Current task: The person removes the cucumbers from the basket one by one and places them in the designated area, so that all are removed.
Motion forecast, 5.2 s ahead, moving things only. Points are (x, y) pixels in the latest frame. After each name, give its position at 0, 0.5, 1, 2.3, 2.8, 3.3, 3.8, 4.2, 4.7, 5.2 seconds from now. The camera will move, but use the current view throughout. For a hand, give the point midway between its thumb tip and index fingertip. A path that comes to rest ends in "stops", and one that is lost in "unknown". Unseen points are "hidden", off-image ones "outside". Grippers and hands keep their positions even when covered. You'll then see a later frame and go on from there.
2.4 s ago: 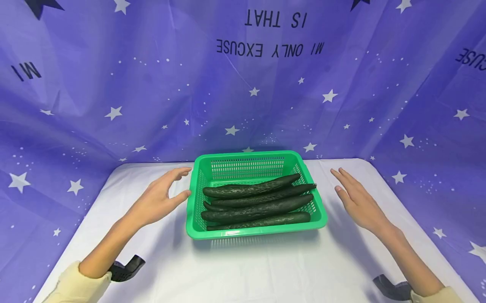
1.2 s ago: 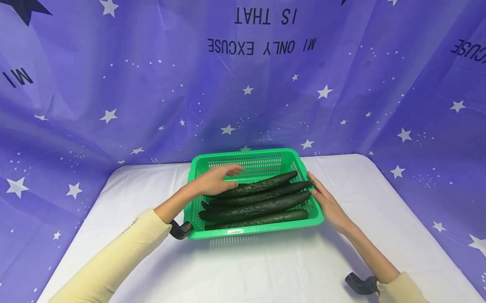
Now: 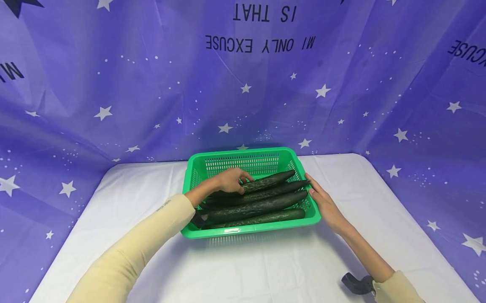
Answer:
dark green cucumber: (249, 187) (253, 182) (242, 162) (157, 189) (157, 208) (159, 213) stops
left hand: (248, 187) (248, 182) (242, 161) (161, 177) (159, 193) (163, 198) (162, 200) (162, 195) (182, 173) (233, 194)

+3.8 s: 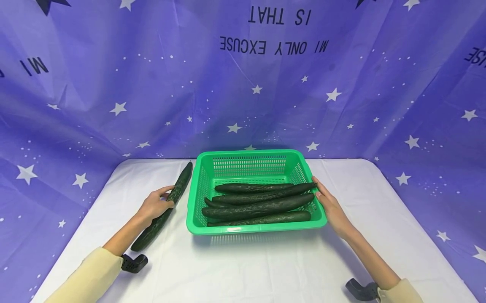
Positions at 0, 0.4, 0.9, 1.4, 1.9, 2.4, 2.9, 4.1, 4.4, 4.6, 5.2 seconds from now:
dark green cucumber: (259, 209) (259, 209) (259, 209) (259, 209) (259, 209) (259, 208) (259, 205) (185, 174) (167, 180) (160, 186) (155, 197)
left hand: (170, 196) (170, 191) (191, 171) (240, 193) (256, 206) (258, 210) (257, 206) (187, 169) (170, 173) (164, 176) (157, 186)

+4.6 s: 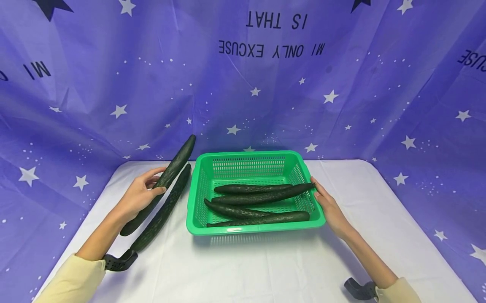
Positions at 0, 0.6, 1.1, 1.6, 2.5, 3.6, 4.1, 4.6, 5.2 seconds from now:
dark green cucumber: (160, 187) (155, 198) (157, 200) (157, 203) (156, 199) stops
left hand: (164, 178) (158, 188) (160, 190) (159, 193) (157, 179) (251, 173) (261, 180) (260, 189) (259, 185)

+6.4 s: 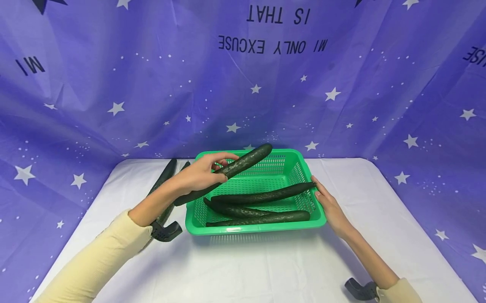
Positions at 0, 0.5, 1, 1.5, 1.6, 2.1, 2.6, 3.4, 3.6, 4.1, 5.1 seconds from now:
dark green cucumber: (224, 174) (177, 181) (140, 189) (135, 195) (135, 195) (136, 198) (138, 200) stops
left hand: (231, 169) (186, 173) (149, 180) (142, 183) (142, 183) (143, 185) (144, 187) (166, 168) (187, 169) (238, 191) (262, 220)

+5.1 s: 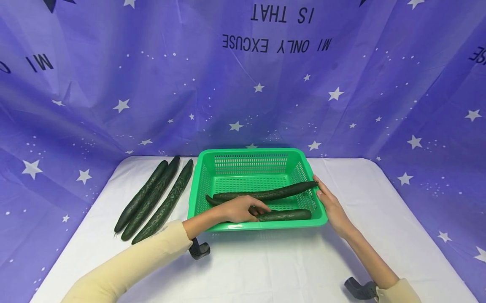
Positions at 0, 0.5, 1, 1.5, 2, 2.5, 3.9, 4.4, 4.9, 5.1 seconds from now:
dark green cucumber: (263, 217) (262, 217) (262, 215) (257, 209) (243, 179) (189, 176) (128, 188) (127, 194) (130, 196) (132, 197)
left hand: (264, 218) (263, 218) (264, 215) (259, 206) (244, 177) (196, 169) (131, 175) (132, 178) (135, 181) (136, 182)

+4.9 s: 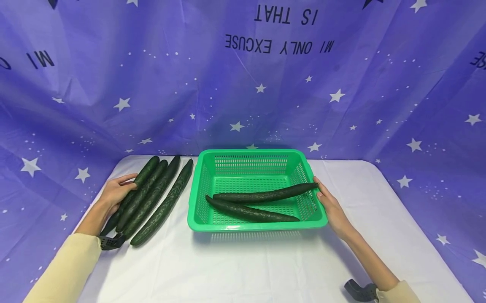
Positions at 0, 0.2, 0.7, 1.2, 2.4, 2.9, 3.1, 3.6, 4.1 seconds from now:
left hand: (134, 180) (135, 181) (137, 182) (138, 183) (174, 161) (233, 181) (245, 192) (253, 206) (252, 214)

